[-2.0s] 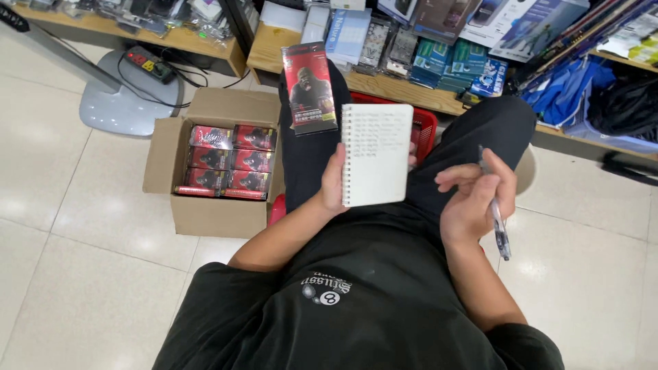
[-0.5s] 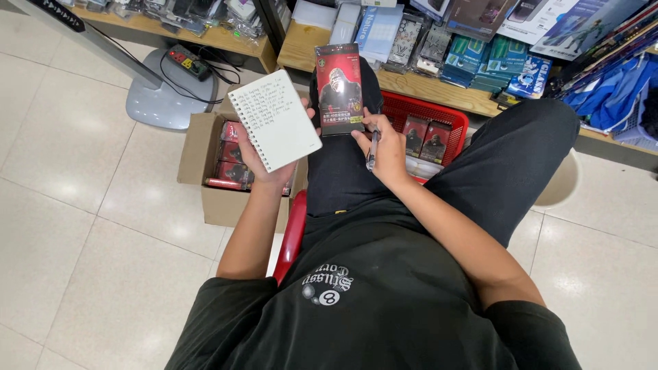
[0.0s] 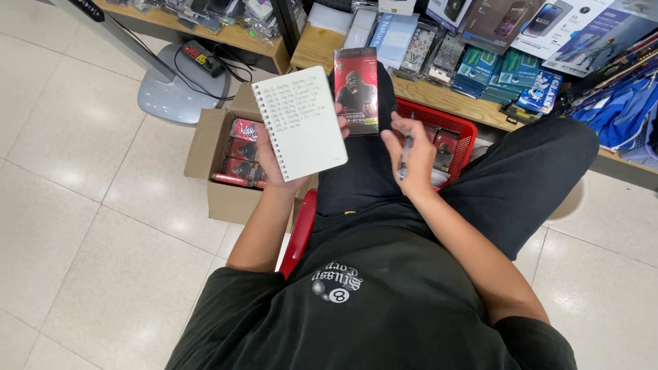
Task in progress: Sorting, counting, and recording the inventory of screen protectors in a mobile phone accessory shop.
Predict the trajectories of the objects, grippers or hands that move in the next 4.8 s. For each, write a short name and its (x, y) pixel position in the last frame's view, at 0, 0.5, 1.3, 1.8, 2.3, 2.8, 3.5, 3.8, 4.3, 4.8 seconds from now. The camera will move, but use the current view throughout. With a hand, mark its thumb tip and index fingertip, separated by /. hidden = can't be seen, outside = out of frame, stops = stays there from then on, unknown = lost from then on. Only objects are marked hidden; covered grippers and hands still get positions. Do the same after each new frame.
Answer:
white spiral notebook: (300, 123) (387, 170) (418, 187) (423, 195) (418, 199) (418, 200) (419, 200) (418, 199) (417, 198) (423, 197)
clear ballpoint pen: (406, 150) (471, 227) (486, 236) (479, 243) (470, 247) (470, 246) (472, 247) (472, 246) (474, 245) (494, 243)
left hand: (255, 124)/(296, 92) (347, 157)/(402, 139) (387, 169)/(427, 174) (384, 177)/(427, 180) (376, 181)/(425, 183) (377, 187)/(423, 183) (379, 183)/(426, 181) (380, 179)/(430, 177) (378, 180)/(427, 176) (395, 182)/(428, 187)
right hand: (383, 132)/(394, 122) (428, 195)/(416, 188) (443, 208)/(450, 207) (436, 205)/(442, 216) (434, 207)/(433, 218) (436, 206)/(435, 217) (440, 205)/(437, 218) (437, 204)/(435, 216) (439, 203)/(438, 217) (455, 209)/(456, 217)

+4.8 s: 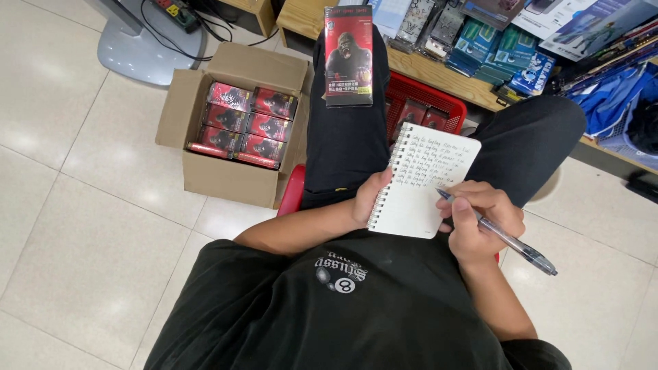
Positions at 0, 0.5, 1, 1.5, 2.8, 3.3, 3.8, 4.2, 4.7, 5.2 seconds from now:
clear ballpoint pen: (497, 231) (498, 229) (498, 229) (474, 235) stops
left hand: (395, 163)/(429, 170) (394, 164)/(429, 168) (394, 160)/(434, 166) (378, 161)/(431, 163) (374, 164)/(427, 164) (376, 163)/(426, 167) (383, 166)/(425, 171) (389, 164)/(429, 174) (381, 161)/(430, 162) (375, 160)/(429, 163)
right hand: (459, 195)/(458, 203) (462, 196)/(461, 199) (459, 193)/(461, 199) (440, 194)/(440, 203) (444, 192)/(438, 205) (442, 192)/(437, 207) (440, 194)/(444, 208) (443, 191)/(446, 210) (445, 190)/(447, 208) (445, 189)/(443, 206)

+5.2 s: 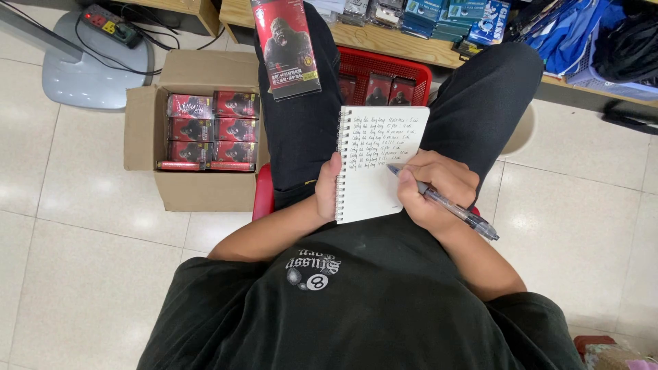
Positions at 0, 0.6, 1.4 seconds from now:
white spiral notebook: (380, 163) (379, 161) (361, 143)
clear ballpoint pen: (443, 201) (445, 194) (562, 191)
left hand: (333, 146)/(386, 139) (335, 144)/(388, 131) (321, 130)/(385, 113)
right hand: (404, 163)/(406, 180) (403, 157)/(410, 179) (562, 164)/(545, 126)

